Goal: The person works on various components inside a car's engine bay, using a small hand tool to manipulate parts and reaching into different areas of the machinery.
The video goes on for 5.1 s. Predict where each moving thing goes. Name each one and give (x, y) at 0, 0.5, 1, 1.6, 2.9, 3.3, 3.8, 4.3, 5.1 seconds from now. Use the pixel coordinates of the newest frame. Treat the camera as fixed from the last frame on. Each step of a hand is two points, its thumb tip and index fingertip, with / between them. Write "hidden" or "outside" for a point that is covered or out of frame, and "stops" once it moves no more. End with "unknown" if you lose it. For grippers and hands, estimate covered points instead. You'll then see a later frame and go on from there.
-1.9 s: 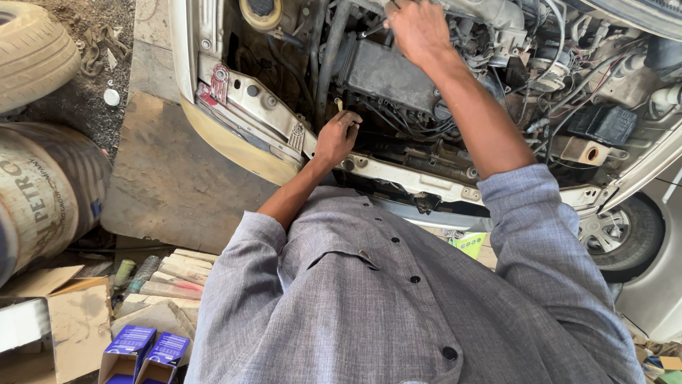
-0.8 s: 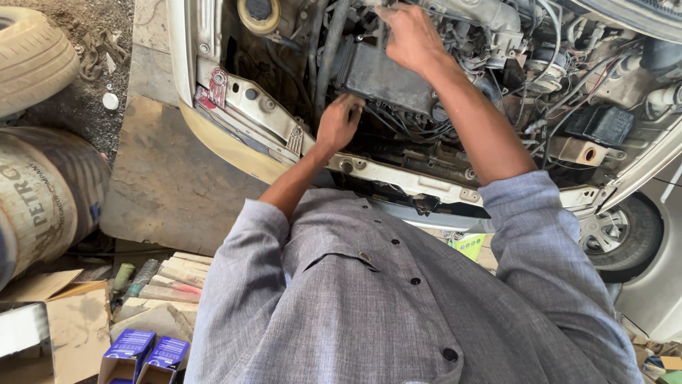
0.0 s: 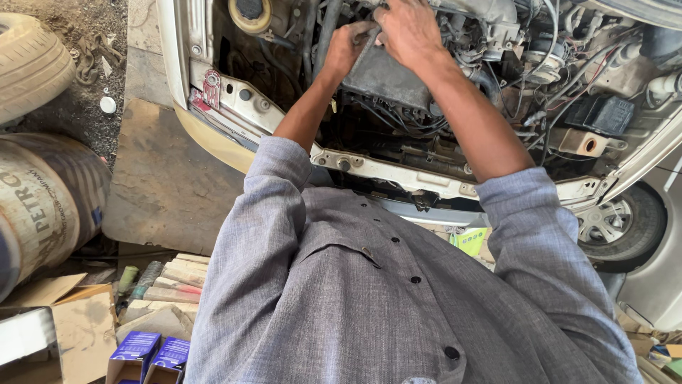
metal T-handle socket wrench: (373, 35) (379, 25) (372, 33) (371, 27) (364, 23) (372, 25) (370, 34) (360, 35) (363, 27)
right hand: (381, 40)/(383, 20) (381, 31)/outside (379, 33)/(384, 12) (384, 23)/(384, 8) (386, 30)/(383, 3) (383, 22)/outside (386, 27)/(370, 4) (388, 33)/(368, 21) (381, 37)/(371, 8)

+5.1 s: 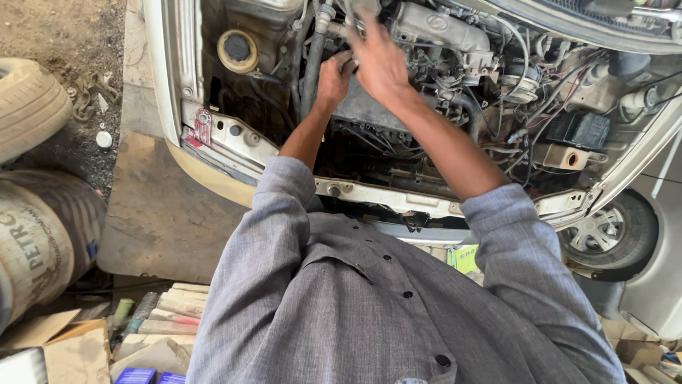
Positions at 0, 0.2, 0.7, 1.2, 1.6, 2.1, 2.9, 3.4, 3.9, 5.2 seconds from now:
left hand: (354, 62)/(355, 52) (351, 63)/(355, 51) (353, 65)/(356, 55) (356, 67)/(357, 60) (356, 67)/(355, 63) (356, 70)/(359, 61) (358, 70)/(359, 60) (354, 68)/(357, 58) (352, 63)/(351, 62) (344, 79)/(348, 43)
right hand: (368, 62)/(357, 37) (369, 61)/(358, 50) (366, 68)/(358, 47) (379, 61)/(363, 51) (380, 62)/(348, 39) (364, 76)/(382, 58) (371, 68)/(360, 51) (372, 69)/(354, 56) (366, 66)/(356, 53) (360, 62)/(360, 35)

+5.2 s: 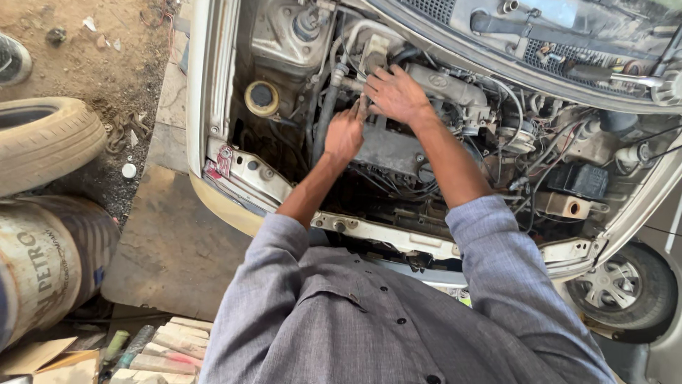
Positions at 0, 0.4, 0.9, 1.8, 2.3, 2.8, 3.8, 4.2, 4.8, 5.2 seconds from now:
metal T-handle socket wrench: (362, 105) (361, 102) (360, 101) (357, 101) (347, 130) (395, 94) (436, 119) (431, 121) (441, 121) (432, 148)
left hand: (356, 125)/(362, 95) (346, 123)/(364, 90) (339, 123)/(362, 97) (339, 118)/(363, 89) (345, 147)/(340, 114) (316, 203)/(314, 187) (311, 211)/(307, 202) (310, 212)/(308, 203) (310, 208)/(309, 200) (327, 199)/(328, 191)
right hand: (372, 111)/(373, 89) (366, 110)/(375, 88) (362, 111)/(376, 90) (361, 109)/(374, 88) (362, 127)/(356, 120) (413, 99)/(416, 93) (439, 131)/(448, 125) (434, 133)/(440, 125) (436, 130)/(449, 113) (429, 130)/(428, 109)

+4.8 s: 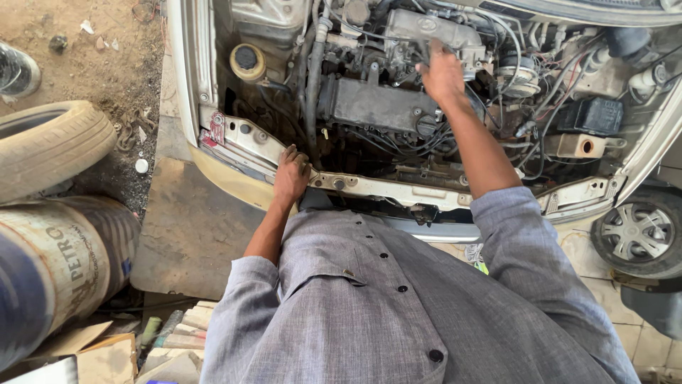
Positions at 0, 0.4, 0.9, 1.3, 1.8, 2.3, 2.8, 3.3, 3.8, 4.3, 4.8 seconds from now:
metal T-handle socket wrench: (424, 55) (418, 83) (398, 67) (400, 80) (394, 80) (395, 81) (394, 84) (394, 83) (395, 82) (399, 74) (391, 79)
left hand: (309, 165)/(307, 157) (322, 151)/(322, 144) (397, 110)/(404, 86) (400, 85)/(398, 77) (395, 89)/(395, 86) (395, 98)/(397, 89) (396, 94)/(395, 89) stops
right hand: (421, 65)/(432, 46) (411, 64)/(408, 44) (407, 77)/(412, 60) (417, 80)/(403, 68) (420, 81)/(399, 54) (409, 77)/(407, 62) (400, 73)/(410, 51) (406, 75)/(412, 44) (408, 79)/(410, 61) (416, 86)/(405, 66) (405, 80)/(412, 72)

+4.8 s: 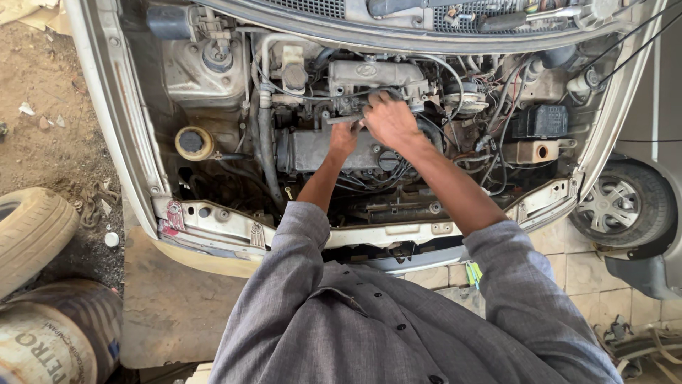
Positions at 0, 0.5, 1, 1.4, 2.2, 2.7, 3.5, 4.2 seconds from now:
metal T-handle socket wrench: (355, 118) (356, 121) (360, 125) (358, 121) (375, 115) (380, 118) (379, 117) (381, 92)
left hand: (362, 122)/(359, 119) (358, 127)/(361, 120) (362, 126)/(360, 120) (357, 127)/(358, 114) (361, 122)/(359, 110) (379, 106)/(380, 97) (375, 103)/(343, 85) (379, 108)/(380, 104)
right hand: (369, 123)/(375, 113) (372, 116)/(360, 97) (370, 122)/(369, 92) (368, 124)/(373, 107) (393, 106)/(391, 98) (368, 132)/(384, 113) (385, 119)/(389, 119) (380, 91)/(372, 82)

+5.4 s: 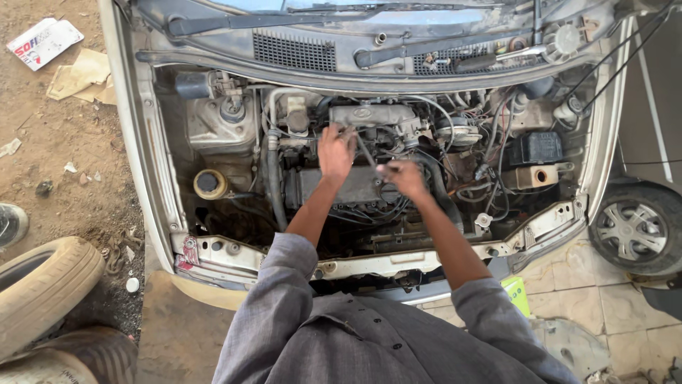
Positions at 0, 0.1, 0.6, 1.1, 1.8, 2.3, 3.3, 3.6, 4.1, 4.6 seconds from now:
metal T-handle socket wrench: (367, 153) (365, 155) (365, 146) (373, 143) (382, 147) (371, 146) (387, 147) (364, 147) (376, 149) (383, 160)
left hand: (355, 141)/(354, 129) (366, 142)/(365, 128) (378, 164)/(388, 160) (357, 163)/(358, 161) (380, 156)/(378, 150) (387, 170)/(388, 162) (373, 166)/(381, 143) (378, 166)/(381, 153) (379, 175)/(381, 165) (368, 179)/(372, 166)
right hand: (378, 168)/(381, 172) (367, 173)/(369, 177) (357, 132)/(346, 123) (393, 140)/(379, 131) (366, 183)/(371, 176) (371, 143)/(358, 133) (392, 149)/(389, 139) (356, 149)/(355, 140) (380, 125)/(365, 108) (395, 167)/(393, 155)

